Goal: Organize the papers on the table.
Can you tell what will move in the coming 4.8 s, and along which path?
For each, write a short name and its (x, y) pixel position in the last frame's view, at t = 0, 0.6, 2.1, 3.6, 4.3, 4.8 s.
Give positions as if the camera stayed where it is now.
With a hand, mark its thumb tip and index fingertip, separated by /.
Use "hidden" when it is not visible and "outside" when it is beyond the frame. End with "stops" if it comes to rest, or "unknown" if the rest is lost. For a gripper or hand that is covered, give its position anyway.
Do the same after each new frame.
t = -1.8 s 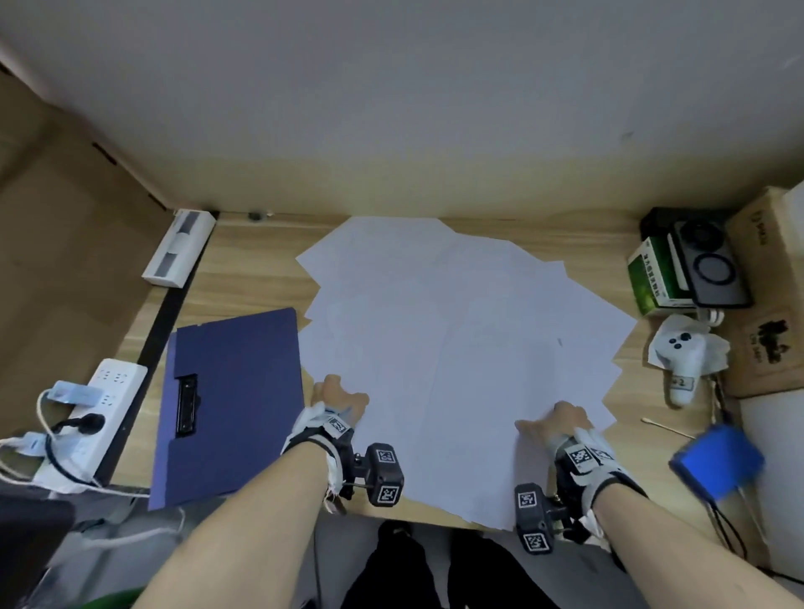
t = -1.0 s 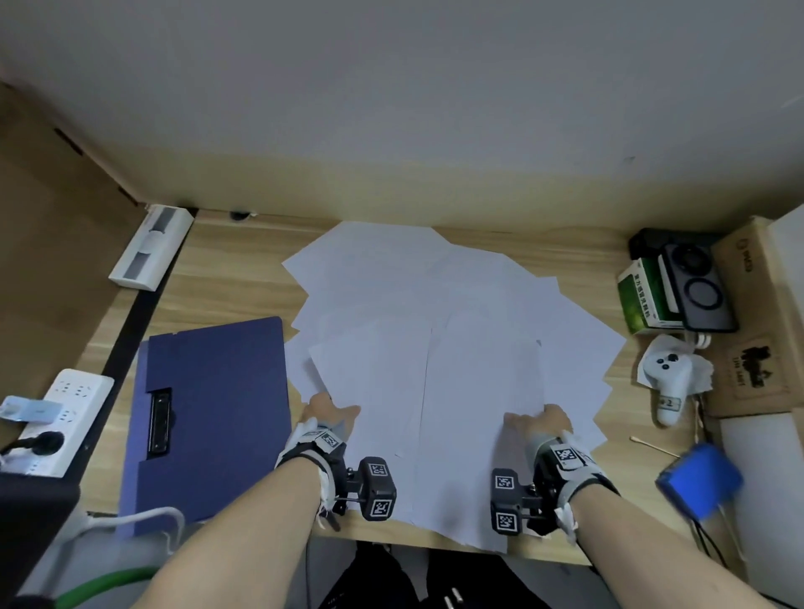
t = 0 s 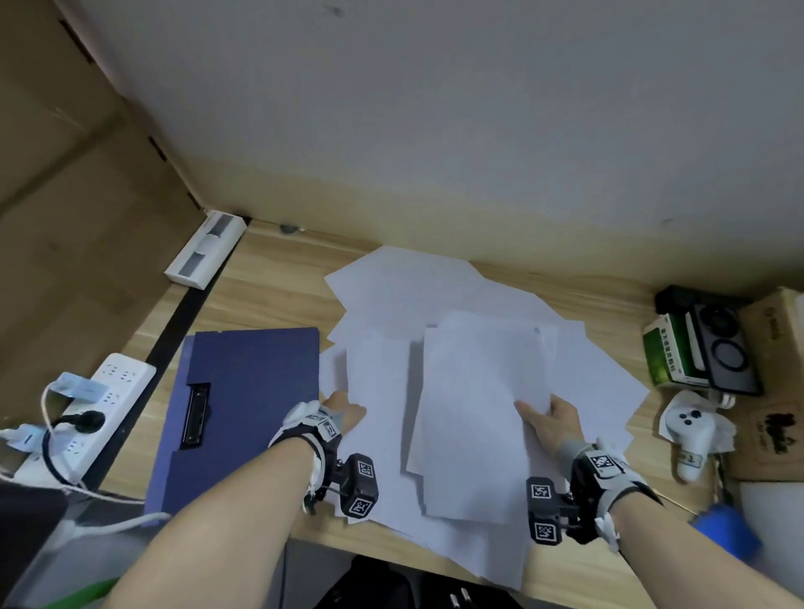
stack of white papers: (459, 417) (404, 444) (492, 344) (461, 379) (471, 356) (472, 356)
left hand: (363, 408)/(352, 404) (370, 415)/(346, 407) (463, 344)/(457, 327) (402, 362)/(418, 352) (438, 354)/(440, 335) (437, 353)/(438, 335)
right hand: (519, 404)/(526, 404) (438, 421)/(461, 425) (514, 356)/(524, 342) (498, 360)/(505, 349) (506, 344)/(515, 333) (503, 359)/(515, 340)

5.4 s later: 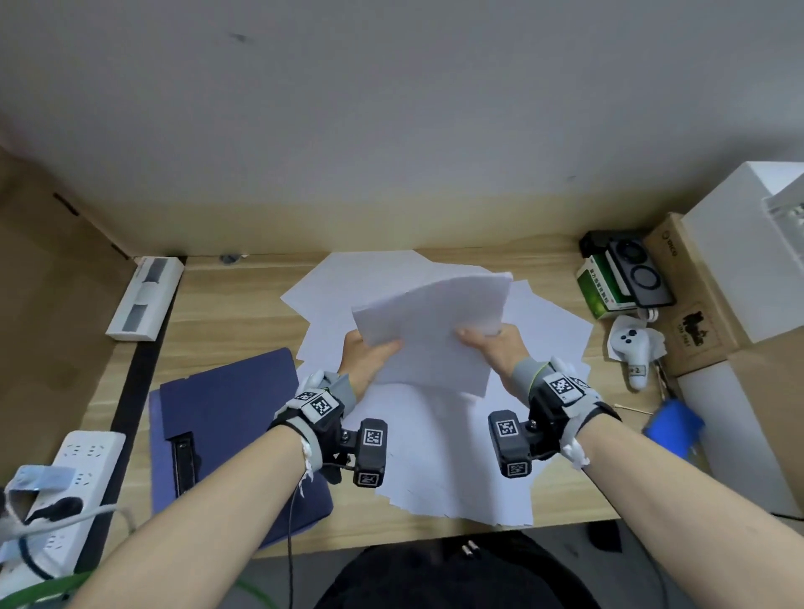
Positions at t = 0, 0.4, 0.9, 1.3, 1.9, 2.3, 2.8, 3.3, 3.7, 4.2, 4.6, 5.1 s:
stack of white papers: (433, 334) (417, 356) (354, 395) (358, 395) (379, 382) (380, 387) (374, 372) (339, 377) (336, 383) (356, 383) (379, 375) (374, 382)
left hand: (403, 342)/(401, 331) (396, 376)/(389, 373) (332, 413)/(325, 416) (335, 412)/(328, 414) (353, 396)/(344, 401) (354, 400)/(330, 407) (342, 395)/(338, 392) (315, 404)/(316, 401) (318, 405)/(315, 400) (320, 411)/(327, 404) (335, 397)/(332, 394) (338, 403)/(337, 399)
right hand: (455, 334)/(460, 328) (442, 334)/(446, 336) (437, 379)/(470, 352) (461, 383)/(466, 380) (484, 370)/(509, 356) (479, 374)/(497, 363) (502, 365)/(516, 368) (460, 330)/(464, 328) (425, 334)/(437, 313) (477, 353)/(487, 347) (522, 375)/(533, 366) (471, 337)/(488, 324)

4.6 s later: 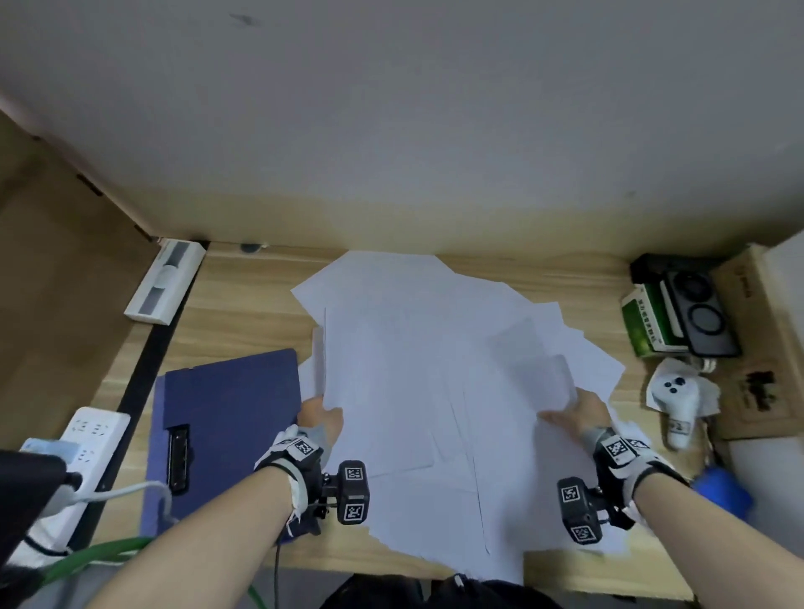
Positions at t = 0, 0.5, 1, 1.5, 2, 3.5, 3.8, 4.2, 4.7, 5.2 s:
stack of white papers: (383, 392) (377, 398) (401, 400) (457, 387) (444, 386) (434, 327) (420, 351) (426, 345) (427, 345) (423, 372)
left hand: (333, 411)/(332, 406) (336, 416)/(336, 411) (340, 413)/(338, 410) (351, 404)/(350, 397) (360, 407)/(352, 399) (404, 311)/(398, 299) (399, 328)/(394, 317) (405, 332)/(399, 318) (401, 324)/(395, 312) (395, 367)/(392, 348)
right hand: (539, 417)/(553, 408) (488, 365)/(509, 352) (525, 376)/(536, 374) (541, 367)/(550, 357) (506, 359)/(516, 355) (465, 312)/(479, 294) (449, 345)/(461, 327) (454, 336)/(467, 320) (456, 336)/(468, 321) (448, 372)/(459, 353)

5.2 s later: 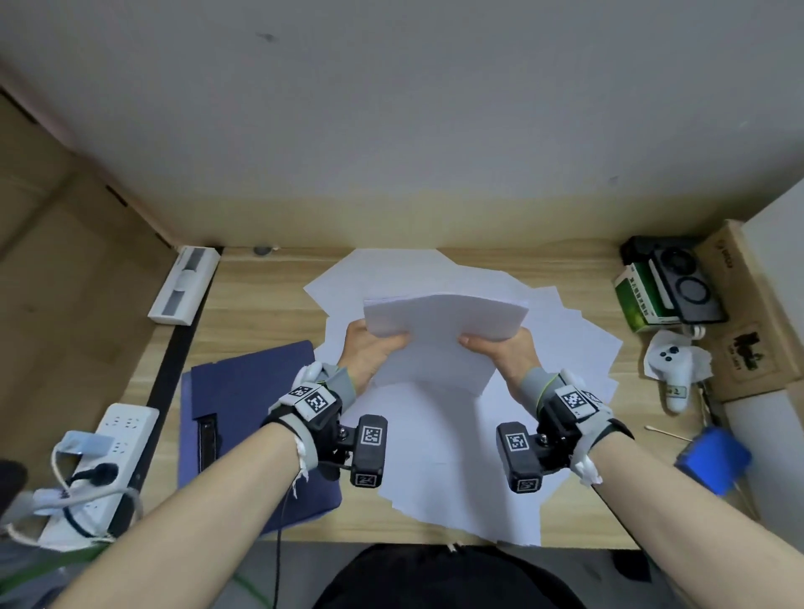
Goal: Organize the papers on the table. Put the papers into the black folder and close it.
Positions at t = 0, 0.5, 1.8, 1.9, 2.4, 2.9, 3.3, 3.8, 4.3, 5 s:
stack of white papers: (438, 342) (425, 339) (385, 434) (389, 433) (410, 436) (405, 431) (325, 410) (280, 404) (287, 419) (273, 402)
black clipboard folder: (258, 421) (258, 421) (270, 413) (272, 414) (276, 419) (271, 404) (208, 399) (171, 382) (198, 390) (198, 390)
left hand: (412, 337)/(408, 320) (391, 353)/(388, 343) (332, 437)/(317, 383) (341, 438)/(322, 384) (340, 434)/(311, 385) (309, 405)/(307, 352) (170, 366)/(171, 292) (130, 362)/(143, 325) (236, 391)/(220, 386) (219, 392)/(221, 403)
right hand: (461, 340)/(470, 323) (450, 346)/(455, 338) (411, 429)/(423, 437) (417, 428)/(428, 435) (434, 431)/(444, 437) (429, 425)/(440, 430) (353, 398)/(367, 404) (307, 397)/(325, 401) (315, 413)/(330, 419) (300, 396)/(314, 401)

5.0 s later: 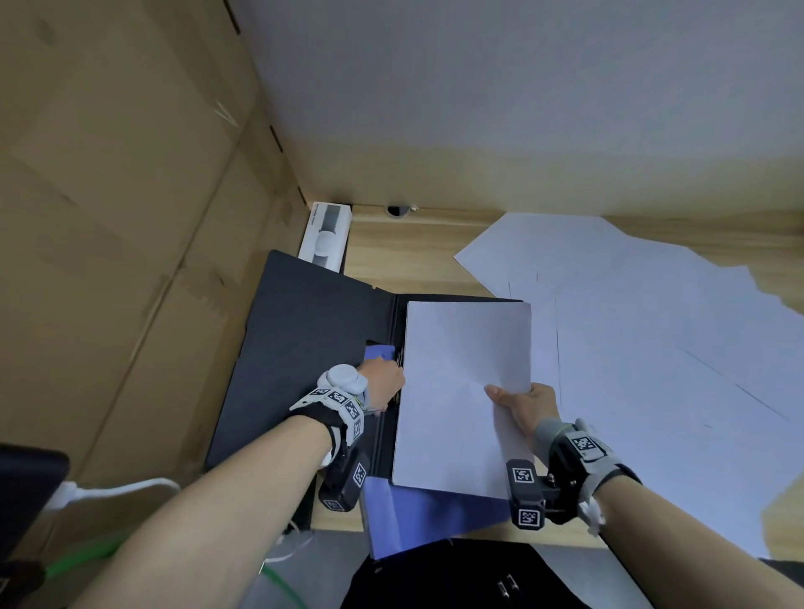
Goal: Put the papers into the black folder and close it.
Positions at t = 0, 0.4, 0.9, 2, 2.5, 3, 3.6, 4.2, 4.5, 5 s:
stack of white papers: (464, 396) (458, 390) (472, 398) (576, 394) (597, 389) hidden hidden hidden hidden hidden
black clipboard folder: (371, 377) (371, 377) (371, 377) (501, 379) (565, 376) (564, 376) (510, 297) (417, 264) (404, 282) (407, 288)
left hand: (393, 380)/(394, 392) (402, 371)/(389, 385) (425, 382)/(408, 394) (382, 379)/(346, 367) (524, 291)/(527, 316) (471, 380)/(466, 383) (427, 435)/(419, 394) (364, 342)/(356, 325) (353, 339)/(336, 324) (350, 333)/(336, 319)
right hand: (487, 389)/(498, 394) (480, 379)/(495, 384) (531, 396)/(544, 386) (612, 393)/(615, 394) (622, 364)/(629, 379) (625, 378)/(619, 366) (569, 305)/(568, 292) (466, 276)/(462, 262) (451, 287)/(445, 273) (445, 298)/(455, 288)

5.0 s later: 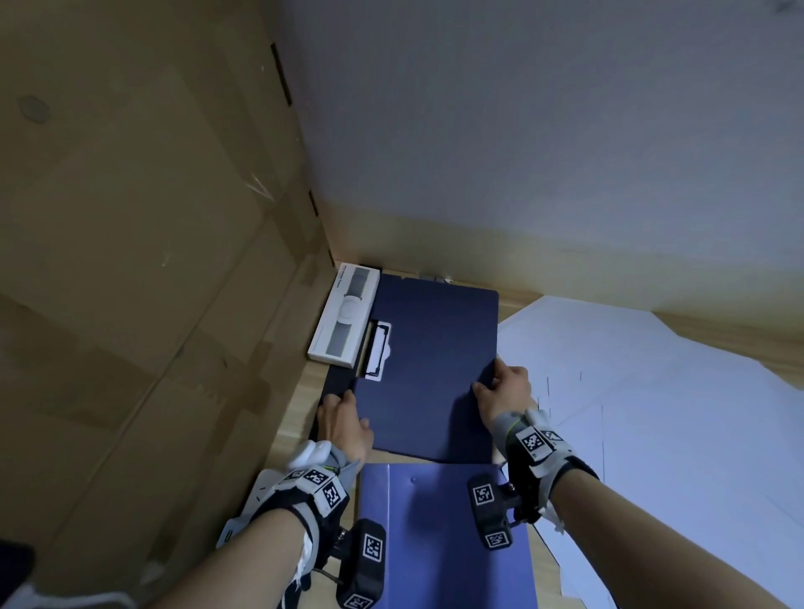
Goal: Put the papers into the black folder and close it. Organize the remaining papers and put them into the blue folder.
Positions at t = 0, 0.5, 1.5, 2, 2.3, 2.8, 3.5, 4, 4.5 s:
black clipboard folder: (430, 367) (426, 367) (428, 325) stops
blue folder: (442, 537) (442, 537) (440, 553) (477, 457) (456, 454) stops
second stack of white papers: hidden hidden hidden hidden hidden (636, 541) (681, 578) (692, 572) (765, 569)
left hand: (361, 417)/(347, 396) (397, 424)/(390, 393) (394, 537)/(386, 517) (427, 474)/(417, 447) (400, 445)/(393, 421) (551, 456)/(542, 425) (591, 540)/(562, 510) (614, 551)/(597, 551) (706, 578)/(712, 565)
right hand: (472, 386)/(484, 375) (538, 427)/(538, 415) (529, 576)/(518, 569) (548, 476)/(548, 466) (523, 496)/(527, 467) (731, 550)/(738, 529) (788, 554)/(790, 571) outside/(803, 542) outside

